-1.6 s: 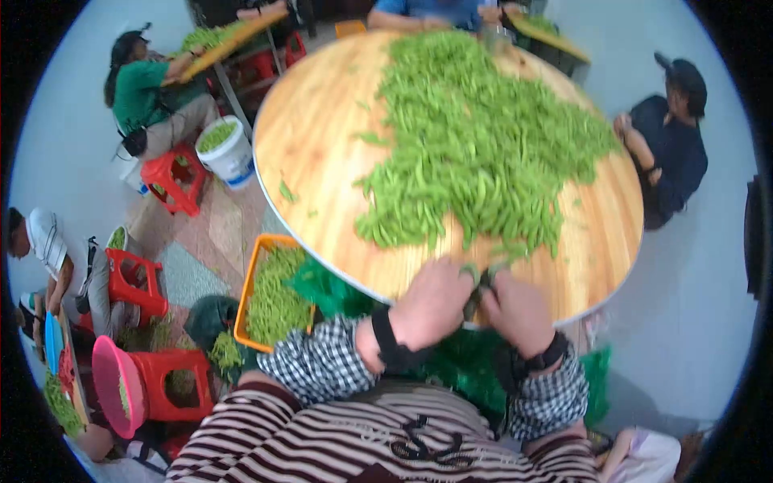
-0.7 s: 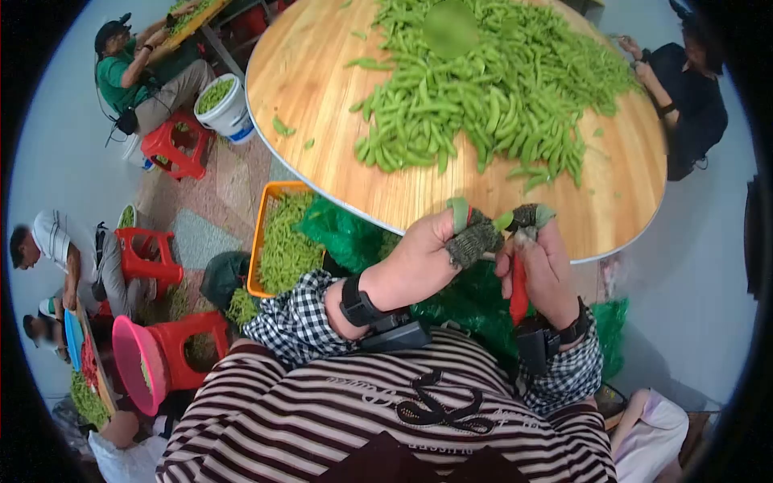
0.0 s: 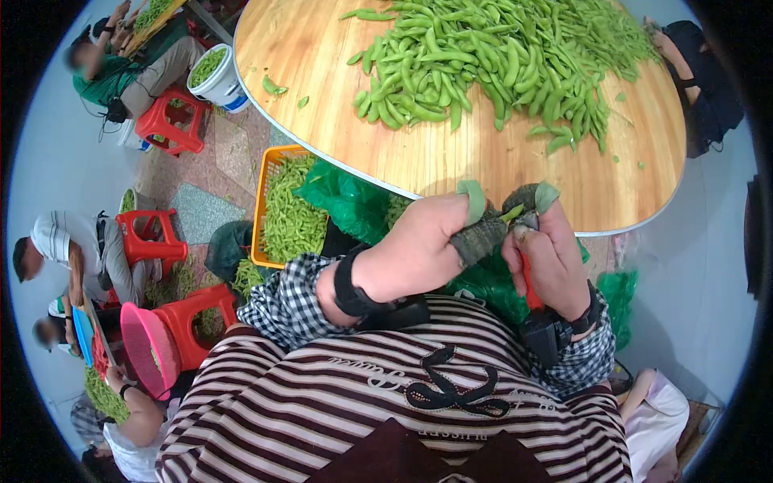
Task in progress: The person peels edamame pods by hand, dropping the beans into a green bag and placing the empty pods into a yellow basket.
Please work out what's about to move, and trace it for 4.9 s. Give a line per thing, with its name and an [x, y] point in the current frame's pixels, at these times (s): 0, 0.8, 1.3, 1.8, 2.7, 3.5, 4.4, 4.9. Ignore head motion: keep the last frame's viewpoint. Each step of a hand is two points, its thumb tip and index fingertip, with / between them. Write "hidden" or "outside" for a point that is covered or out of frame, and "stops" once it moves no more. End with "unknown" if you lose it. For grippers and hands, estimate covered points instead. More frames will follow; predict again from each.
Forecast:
small red-handled knife: [529, 278] [511, 293] [517, 306] [498, 303] hidden hidden hidden [533, 258]
green edamame pod: [511, 215] [499, 226] [494, 242] [487, 234] [450, 266] hidden hidden hidden
left hand: [487, 239]/[483, 226] [475, 260]/[478, 234] [471, 271]/[492, 251] [470, 266]/[479, 249] [431, 284]/[421, 273] [271, 235]/[261, 229] [370, 226]/[376, 230] [465, 226]/[471, 235]
right hand: [523, 231]/[510, 212] [505, 233]/[496, 227] [498, 250]/[487, 241] [489, 245]/[479, 243] [475, 263]/[471, 245] [528, 159]/[534, 145] [499, 108]/[512, 90] [520, 204]/[512, 176]

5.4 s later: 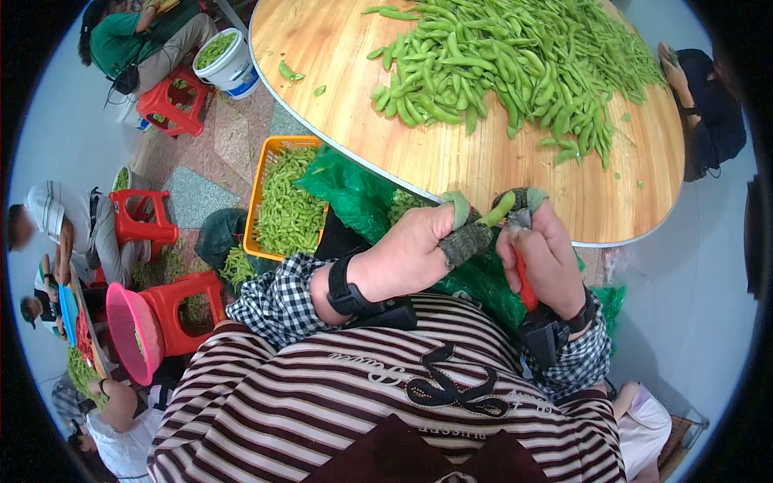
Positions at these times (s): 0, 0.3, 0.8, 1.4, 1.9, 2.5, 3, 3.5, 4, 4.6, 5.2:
small red-handled knife: [523, 268] [525, 274] [508, 283] [484, 303] hidden hidden hidden hidden hidden hidden [564, 227]
green edamame pod: [499, 210] [499, 214] [495, 223] [460, 224] [438, 257] [454, 264] [478, 256] [503, 207] [296, 186] hidden hidden
left hand: [481, 243]/[473, 238] [477, 249]/[470, 236] [459, 247]/[472, 261] [443, 246]/[449, 248] [427, 273]/[427, 264] [441, 268]/[445, 254] [459, 254]/[481, 232] [456, 241]/[453, 194] [288, 201]/[286, 174] [514, 171]/[530, 139] [528, 168]/[539, 173]
right hand: [516, 229]/[501, 212] [517, 236]/[500, 220] [500, 234]/[488, 215] [466, 238]/[468, 228] [449, 266]/[463, 259] [463, 267]/[473, 256] [491, 270]/[501, 267] [530, 219]/[528, 204] [572, 144]/[579, 131] [578, 165]/[588, 150] [564, 180]/[551, 161]

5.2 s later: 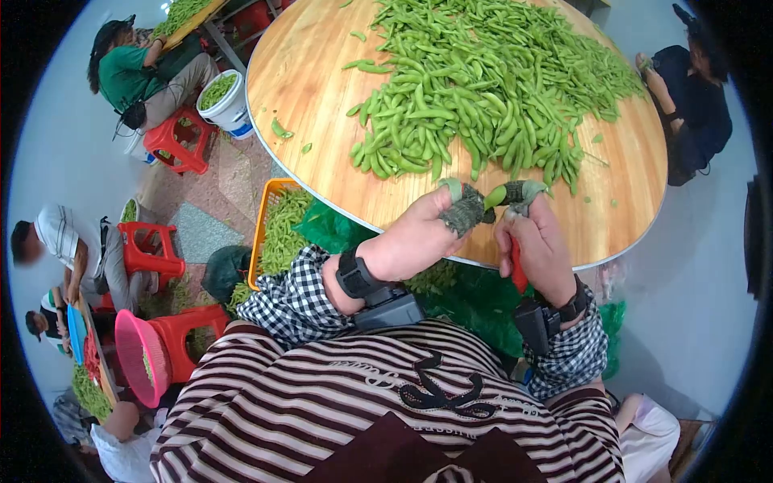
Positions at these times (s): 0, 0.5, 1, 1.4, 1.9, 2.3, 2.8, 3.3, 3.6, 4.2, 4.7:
small red-handled knife: [517, 258] [513, 284] [521, 274] hidden hidden hidden hidden [499, 304] [499, 320] [497, 313] [494, 308]
green edamame pod: [495, 197] [493, 215] [506, 222] [496, 226] [483, 231] [476, 259] [481, 277] [477, 255] [475, 262] [473, 269] [469, 282]
left hand: [477, 210]/[489, 213] [475, 235]/[476, 234] [486, 240]/[477, 214] [491, 245]/[481, 245] [465, 231]/[478, 230] [465, 256]/[474, 266] [464, 293]/[468, 300] [478, 276]/[484, 274] [467, 286]/[471, 277] [456, 263]/[469, 291] [463, 286]/[467, 302]
right hand: [515, 216]/[502, 200] [502, 229]/[490, 219] [512, 231]/[499, 218] [493, 238]/[494, 219] [488, 247]/[495, 229] [493, 260]/[491, 244] [494, 270]/[483, 263] [499, 260]/[488, 250] [494, 277]/[479, 259] [486, 268]/[468, 250] [475, 280]/[459, 271]

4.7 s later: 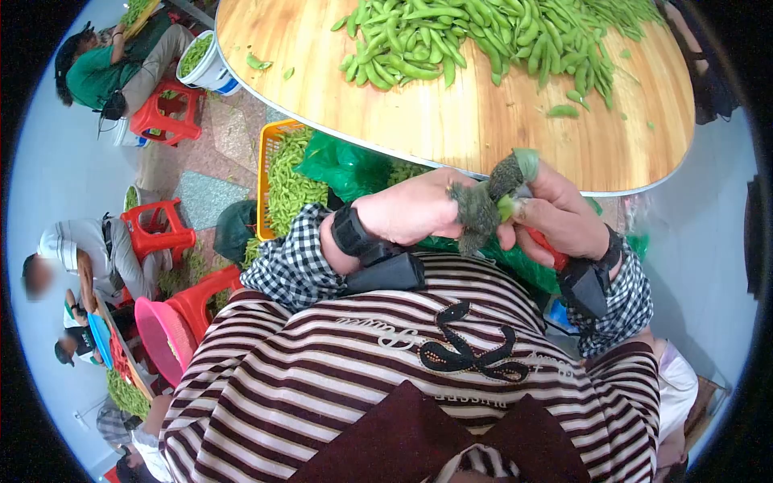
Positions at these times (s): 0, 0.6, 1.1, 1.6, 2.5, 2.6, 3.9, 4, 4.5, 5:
small red-handled knife: [541, 242] hidden hidden [520, 229] [516, 239] [512, 243] hidden hidden [589, 103] [523, 193]
green edamame pod: [562, 111] [562, 111] [511, 169] [481, 160] [493, 181] [494, 185] [393, 200] [335, 183] hidden hidden
green edamame pod: [576, 98] [576, 98] [576, 98] [576, 98] [576, 98] [576, 98] [576, 98] [576, 98] [537, 111] [498, 126]
left hand: [502, 214]/[506, 233] [282, 212]/[278, 209] [344, 206]/[361, 183] [471, 190]/[478, 202] [478, 219]/[476, 211] [472, 221]/[478, 224] [380, 223]/[374, 210] [328, 207]/[324, 196] [279, 189]/[268, 182] [487, 146]/[496, 151]
right hand: [515, 205]/[494, 194] [585, 143]/[583, 123] [530, 178]/[508, 140] [516, 174]/[500, 161] [496, 194]/[478, 182] [495, 195]/[479, 182] [477, 227]/[486, 211] [523, 194]/[528, 174] [576, 102]/[580, 91] [505, 111]/[503, 89]

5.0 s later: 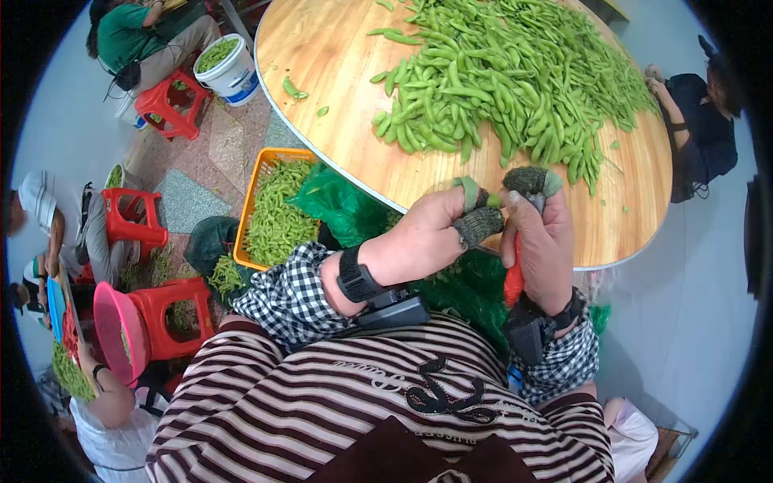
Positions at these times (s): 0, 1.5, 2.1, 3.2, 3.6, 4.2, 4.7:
small red-handled knife: [516, 263] hidden [499, 301] [581, 175] [540, 247] [515, 280] [507, 297]
green edamame pod: [494, 200] [490, 261] [474, 269] hidden hidden hidden hidden
green edamame pod: hidden hidden hidden hidden [514, 199] [494, 225] [494, 242]
left hand: [494, 222]/[499, 227] [470, 272]/[468, 281] [452, 282]/[454, 288] [298, 222]/[297, 201] [491, 239]/[511, 225] [465, 258]/[474, 246] [467, 265]/[466, 273]
right hand: [514, 197]/[515, 178] [494, 269]/[475, 252] [473, 271]/[459, 248] [564, 148]/[568, 130] [533, 195]/[536, 164] [507, 243]/[493, 230] [500, 256]/[487, 233]

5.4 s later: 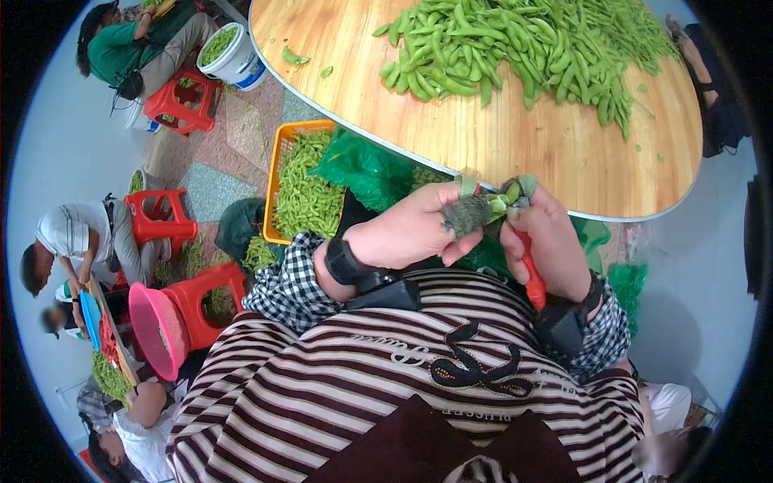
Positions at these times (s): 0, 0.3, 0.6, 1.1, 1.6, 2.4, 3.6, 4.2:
green edamame pod: [504, 199] [495, 216] [511, 208] [530, 203] [507, 206] [504, 233] [462, 228] hidden
left hand: [490, 213]/[493, 224] [486, 204]/[499, 213] [507, 218]/[518, 214] [519, 220]/[530, 207] [501, 225]/[515, 208] [483, 207]/[492, 220] [441, 246]/[444, 224] [375, 185]/[373, 167]
right hand: [512, 215]/[504, 209] [505, 230]/[509, 213] [525, 219]/[532, 203] [531, 224]/[534, 204] [534, 226]/[524, 204] [517, 226]/[498, 198] [499, 225]/[482, 209] [478, 241]/[487, 232]

